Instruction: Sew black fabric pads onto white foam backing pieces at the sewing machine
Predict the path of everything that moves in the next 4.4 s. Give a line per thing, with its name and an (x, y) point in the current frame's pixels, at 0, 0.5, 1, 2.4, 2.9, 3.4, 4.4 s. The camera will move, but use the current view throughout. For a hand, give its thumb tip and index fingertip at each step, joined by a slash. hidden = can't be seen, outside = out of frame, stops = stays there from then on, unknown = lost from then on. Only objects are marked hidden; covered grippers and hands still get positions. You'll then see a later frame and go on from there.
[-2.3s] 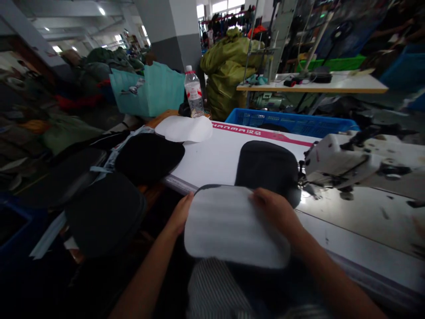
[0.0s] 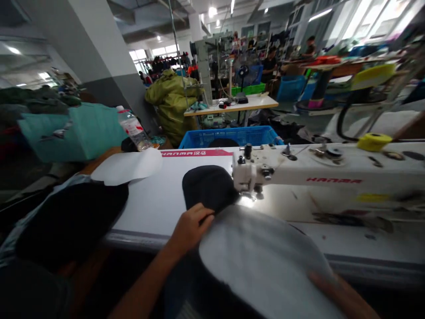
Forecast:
white foam piece: (266, 264) (272, 268) (279, 272) (245, 260) (235, 246) hidden hidden
black fabric pad with white lining: (209, 188) (209, 189) (213, 193) (212, 199) (211, 203) (213, 205) (212, 199)
left hand: (212, 215)/(215, 214) (211, 215)/(213, 216) (216, 228)/(217, 225) (195, 210)/(190, 223) (195, 214)/(194, 228) (197, 216)/(194, 232) (192, 214)/(190, 228)

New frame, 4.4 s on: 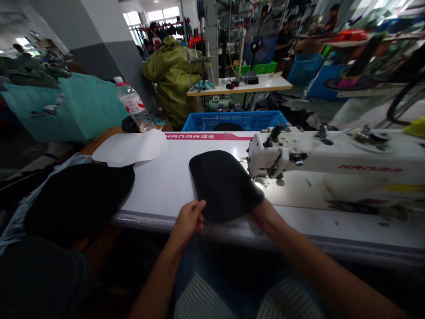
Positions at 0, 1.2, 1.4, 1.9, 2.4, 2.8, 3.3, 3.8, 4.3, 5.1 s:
black fabric pad with white lining: (224, 186) (226, 176) (226, 176) (225, 175) (220, 172) (217, 177) (219, 184) (217, 182) (218, 180) (218, 178)
left hand: (205, 200)/(202, 214) (245, 208)/(255, 203) (242, 208)/(251, 204) (240, 208)/(249, 203) (248, 199)/(252, 190) (244, 196)/(245, 184) (249, 203)/(255, 193) (248, 198)/(253, 188) (249, 204)/(256, 192) (249, 200)/(252, 189)
right hand: (239, 186)/(236, 189) (253, 217)/(251, 215) (253, 217)/(250, 213) (261, 208)/(253, 199) (261, 194)/(254, 188) (259, 202)/(251, 197) (257, 205)/(254, 203) (257, 206)/(253, 201) (256, 210)/(253, 206) (255, 210)/(253, 204)

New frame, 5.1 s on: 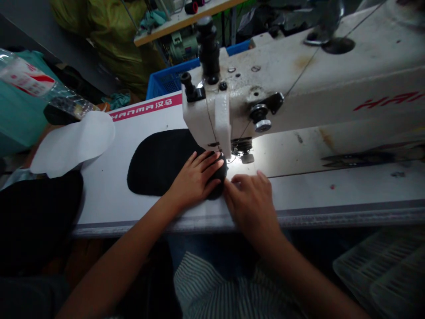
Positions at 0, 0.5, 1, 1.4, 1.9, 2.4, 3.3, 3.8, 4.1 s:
black fabric pad with white lining: (173, 163) (171, 159) (171, 159) (170, 158) (168, 181) (174, 190) (198, 211) (186, 201) (111, 200)
left hand: (219, 180)/(223, 164) (219, 165)/(218, 153) (219, 168)/(217, 154) (213, 167)/(214, 153) (216, 162)/(206, 148) (206, 169)/(220, 161) (215, 166)/(217, 152) (184, 250)/(195, 230) (68, 257)/(77, 237)
right hand: (227, 190)/(225, 183) (227, 184)/(223, 180) (233, 179)/(224, 170) (232, 174)/(223, 166) (233, 168)/(224, 160) (235, 168)/(229, 166) (232, 170)/(225, 164) (234, 168)/(227, 164) (232, 175)/(227, 168)

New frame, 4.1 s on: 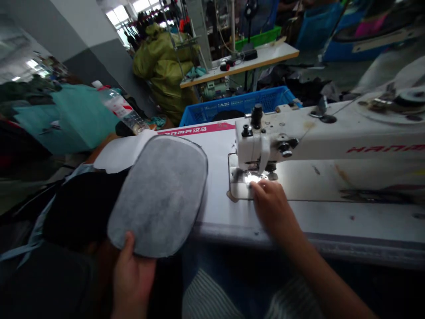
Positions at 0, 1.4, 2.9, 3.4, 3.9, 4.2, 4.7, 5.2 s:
black fabric pad with white lining: (159, 195) (197, 225) hidden hidden hidden hidden hidden hidden
thin white backing sheet: (125, 151) (125, 151) (134, 147) (132, 150) (169, 175) (199, 207) (209, 197) (195, 211)
black fabric pad: (81, 204) (81, 204) (81, 204) (81, 204) (81, 204) (81, 204) (93, 199) (125, 231)
left hand: (130, 230)/(133, 218) (169, 260)/(172, 241) (136, 153)/(133, 152) (116, 142)/(113, 142) (164, 194)/(178, 194) (219, 247)/(209, 218) (102, 223)/(104, 217) (127, 260)/(138, 252)
right hand: (256, 192)/(251, 186) (248, 199)/(247, 192) unknown

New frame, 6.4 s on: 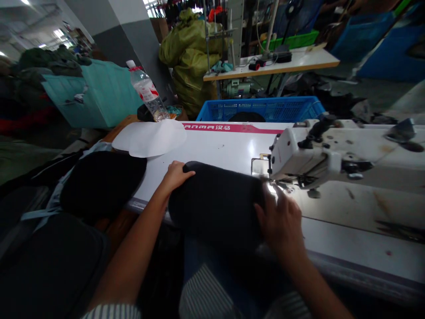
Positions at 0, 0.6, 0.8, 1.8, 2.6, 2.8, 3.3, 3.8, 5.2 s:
black fabric pad: (216, 206) (240, 251) (240, 253) (245, 256) (237, 229) (243, 229) (246, 222) (244, 212) (246, 215)
left hand: (194, 173)/(187, 172) (227, 229)/(223, 206) (229, 225)/(226, 222) (227, 225)/(226, 225) (234, 188)/(231, 190) (258, 179)/(257, 178) (271, 176)/(268, 172) (277, 252)/(271, 219) (258, 281)/(264, 276)
right hand: (259, 206)/(264, 186) (268, 250)/(256, 226) (270, 256)/(258, 230) (271, 262)/(263, 240) (269, 251)/(259, 226) (267, 235)/(260, 215) (271, 226)/(266, 207) (274, 254)/(267, 229) (290, 275)/(270, 278)

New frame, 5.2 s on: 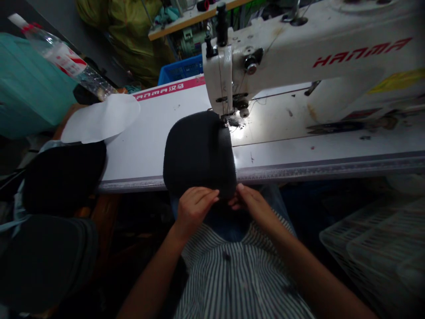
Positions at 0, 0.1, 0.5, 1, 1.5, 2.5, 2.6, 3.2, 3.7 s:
black fabric pad: (199, 155) (199, 154) (200, 155) (201, 156) (201, 156) (199, 153) (200, 152) (197, 143) (195, 121)
left hand: (216, 199)/(219, 194) (212, 197)/(217, 192) (217, 199)/(224, 194) (220, 199)/(226, 193) (218, 199)/(226, 195) (220, 172)/(228, 157) (221, 172)/(229, 158) (227, 151)/(230, 143) (222, 135)/(226, 131)
right hand: (237, 185)/(229, 196) (232, 189)/(226, 196) (223, 196)/(221, 197) (225, 199)/(226, 203) (233, 199)/(229, 205) (238, 191)/(227, 181) (238, 191)/(228, 181) (234, 173)/(223, 167) (230, 139)/(221, 137)

